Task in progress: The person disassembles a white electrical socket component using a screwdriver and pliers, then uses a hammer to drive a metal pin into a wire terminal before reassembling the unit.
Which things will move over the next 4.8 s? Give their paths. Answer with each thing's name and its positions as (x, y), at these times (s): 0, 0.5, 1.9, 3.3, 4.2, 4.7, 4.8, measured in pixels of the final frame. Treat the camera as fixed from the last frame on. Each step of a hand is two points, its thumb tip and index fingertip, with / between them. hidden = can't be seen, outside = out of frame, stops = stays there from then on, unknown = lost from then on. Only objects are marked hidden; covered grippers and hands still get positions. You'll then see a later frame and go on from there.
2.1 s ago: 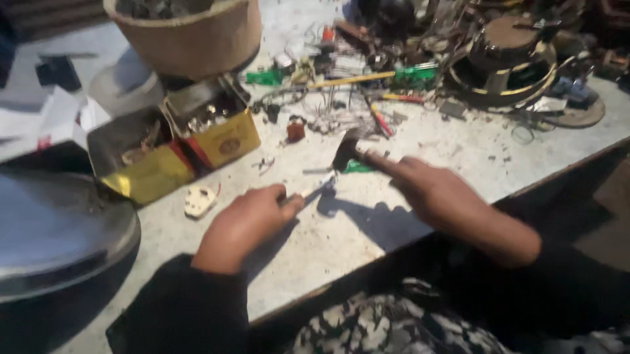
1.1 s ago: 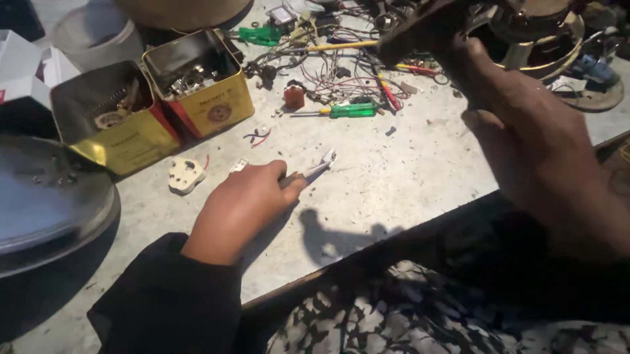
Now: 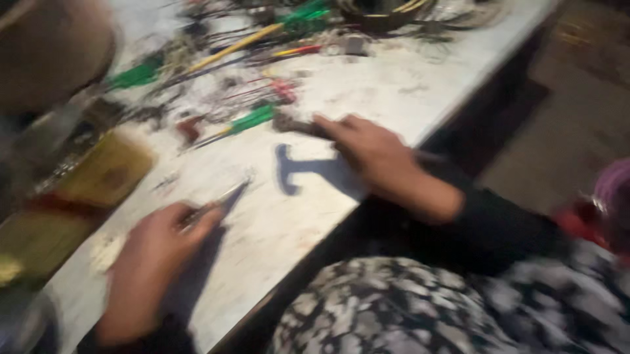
claw hammer: (330, 133) (286, 173) (350, 122) (355, 128) (351, 130) (341, 136) (341, 137)
needle-nose pliers: (200, 213) (216, 214) (198, 198) (179, 197) (201, 221) (209, 209) (217, 215)
small metal wire terminal piece: (247, 177) (234, 191) (224, 168) hidden (229, 215) (230, 224) (230, 224)
left hand: (216, 214)/(197, 217) (222, 218)/(201, 227) (210, 212)/(181, 191) (181, 214)/(162, 199) (200, 236)/(181, 228) (207, 225)/(189, 204) (223, 231)/(200, 208)
right hand: (339, 151)/(316, 118) (315, 185)/(268, 163) (354, 139)/(334, 114) (288, 161)/(268, 151) (366, 142)/(347, 120) (374, 146)/(359, 126) (374, 148)/(353, 126)

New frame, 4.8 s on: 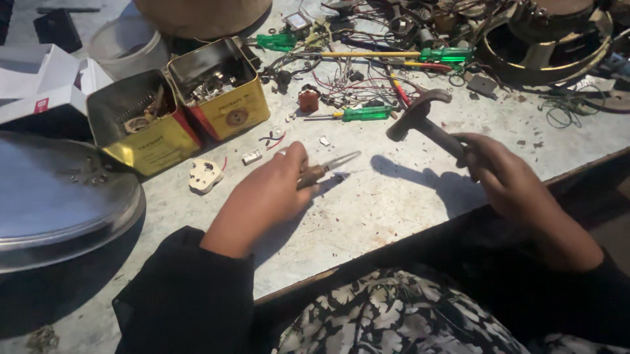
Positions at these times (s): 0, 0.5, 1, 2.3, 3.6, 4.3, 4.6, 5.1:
claw hammer: (448, 144) (431, 141) (440, 142) (440, 142) (419, 147) (436, 126) (395, 153) (379, 141)
needle-nose pliers: (313, 174) (307, 168) (306, 165) (319, 186) (306, 162) stops
small metal wire terminal piece: (339, 178) (339, 178) (341, 195) (372, 169) (333, 150) (327, 145) (327, 150) hidden
left hand: (314, 190)/(300, 163) (304, 180)/(297, 172) (307, 177)/(292, 160) (312, 194)/(309, 182) (317, 171)/(293, 165) (313, 163)/(291, 164) (314, 164)/(296, 151) (309, 161)/(300, 158)
right hand: (470, 165)/(458, 139) (444, 158)/(431, 141) (350, 204)/(346, 185) (373, 183)/(370, 168) (435, 169)/(433, 147) (423, 173)/(434, 126) (412, 182)/(401, 140) (392, 170)/(367, 137)

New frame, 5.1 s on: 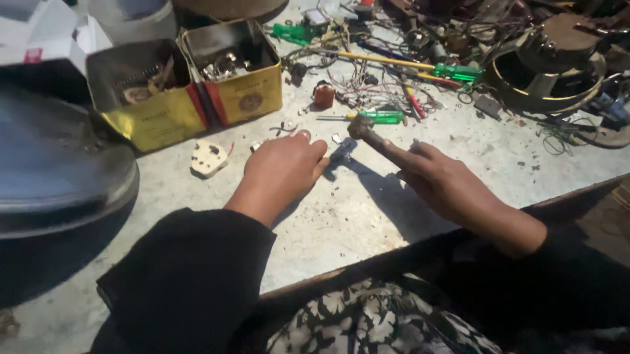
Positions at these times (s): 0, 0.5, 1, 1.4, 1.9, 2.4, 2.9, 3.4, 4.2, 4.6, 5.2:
claw hammer: (394, 152) (392, 152) (432, 125) (447, 126) (450, 137) (439, 145) stops
needle-nose pliers: (320, 162) (322, 160) (317, 161) (314, 161) (310, 136) (325, 164) (324, 164) (322, 185) (329, 191) (325, 191) (323, 190)
long yellow screwdriver with green handle: (413, 66) (413, 66) (413, 66) (413, 66) (413, 66) (420, 69) (419, 30) outside outside outside outside
left hand: (324, 163)/(314, 159) (323, 162)/(314, 160) (323, 166)/(306, 162) (306, 175)/(298, 161) (312, 146)/(298, 133) (323, 174)/(316, 165) (324, 177)/(320, 160) (319, 197)/(316, 177) (312, 195)/(315, 185) stops
right hand: (406, 182)/(386, 146) (407, 177)/(388, 139) (433, 143)/(430, 110) (451, 142)/(448, 117) (463, 163)/(458, 133) (460, 88)/(451, 76) (467, 33)/(468, 37) outside outside outside outside

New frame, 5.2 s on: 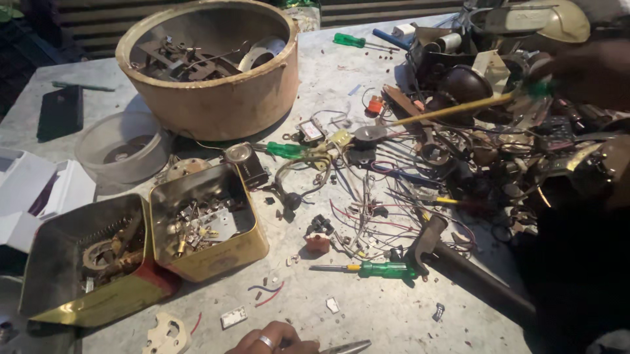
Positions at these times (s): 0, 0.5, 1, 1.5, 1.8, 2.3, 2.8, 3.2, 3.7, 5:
claw hammer: (474, 280) (474, 280) (474, 280) (474, 280) (474, 280) (474, 280) (474, 280) (474, 280) (474, 280) (488, 273)
needle-nose pliers: (327, 351) (339, 351) outside outside outside outside outside outside outside outside
long yellow screwdriver with green handle: (482, 103) (483, 142) (484, 181) stops
small metal wire terminal piece: hidden hidden hidden hidden hidden (368, 308) (365, 336) (363, 348) (361, 353) outside
left hand: outside/(319, 346) outside/(319, 347) outside/(319, 349) outside outside outside outside outside outside outside
right hand: (530, 90)/(512, 82) (373, 122)/(361, 117) (344, 135)/(343, 131) (384, 208)/(362, 196) outside (373, 306)/(358, 288) (383, 325)/(367, 300) (372, 340)/(357, 319) (370, 344)/(357, 325) outside/(512, 340)

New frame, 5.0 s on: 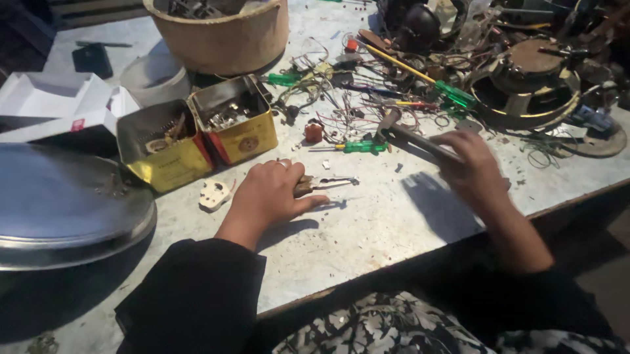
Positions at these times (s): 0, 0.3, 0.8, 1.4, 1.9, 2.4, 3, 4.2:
claw hammer: (433, 149) (431, 149) (428, 162) (412, 173) (393, 190) (418, 193) (429, 187) (430, 186)
needle-nose pliers: (305, 184) (317, 192) (316, 190) (315, 193) (315, 190) (310, 189) (299, 188) (312, 200)
small metal wire terminal piece: (354, 181) (354, 191) (348, 188) (348, 191) (340, 192) (349, 195) stops
left hand: (326, 199)/(295, 179) (324, 194)/(317, 173) (322, 194)/(304, 187) (322, 196)/(302, 188) (323, 193)/(303, 187) (318, 206)/(301, 179) (291, 195)/(293, 184) (301, 207)/(305, 197)
right hand: (430, 163)/(429, 140) (438, 172)/(437, 147) (436, 182)/(441, 154) (417, 204)/(406, 167) (417, 204)/(399, 171) (435, 215)/(418, 178) (386, 198)/(374, 183) (363, 203)/(354, 187)

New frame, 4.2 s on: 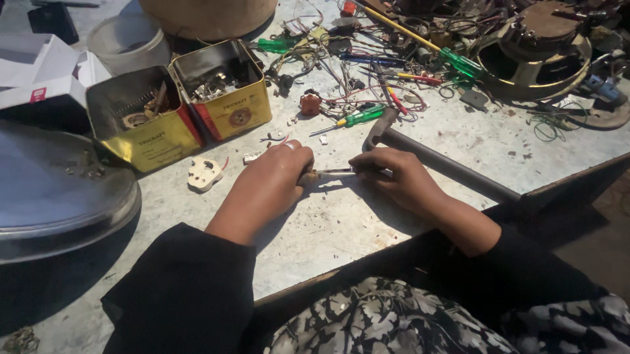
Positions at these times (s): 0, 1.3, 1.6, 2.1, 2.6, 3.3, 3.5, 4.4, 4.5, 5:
claw hammer: (433, 158) (423, 158) (424, 157) (400, 166) (402, 130) (397, 132) (374, 173) (419, 140) (415, 141) (424, 154)
needle-nose pliers: (311, 176) (305, 171) (304, 170) (299, 162) (298, 160) (296, 164) (292, 167) (274, 163) (269, 157) (259, 182)
small metal wire terminal piece: (354, 171) (347, 164) (343, 166) (333, 163) (334, 161) (334, 165) hidden hidden hidden (321, 165)
left hand: (299, 184)/(303, 173) (319, 185)/(296, 170) (296, 170)/(297, 172) (289, 167)/(290, 169) (289, 170)/(290, 170) (287, 173)/(286, 175) (284, 171)/(285, 173) (291, 171)/(276, 153) (287, 166)/(277, 159) (314, 171)/(306, 154)
right hand: (363, 179)/(353, 163) (400, 163)/(392, 139) (431, 169)/(436, 153) (419, 192)/(404, 149) (414, 174)/(400, 133) (408, 179)/(391, 140) (402, 197)/(373, 162) (427, 163)/(418, 136) (419, 148)/(407, 129) (331, 166)/(326, 158)

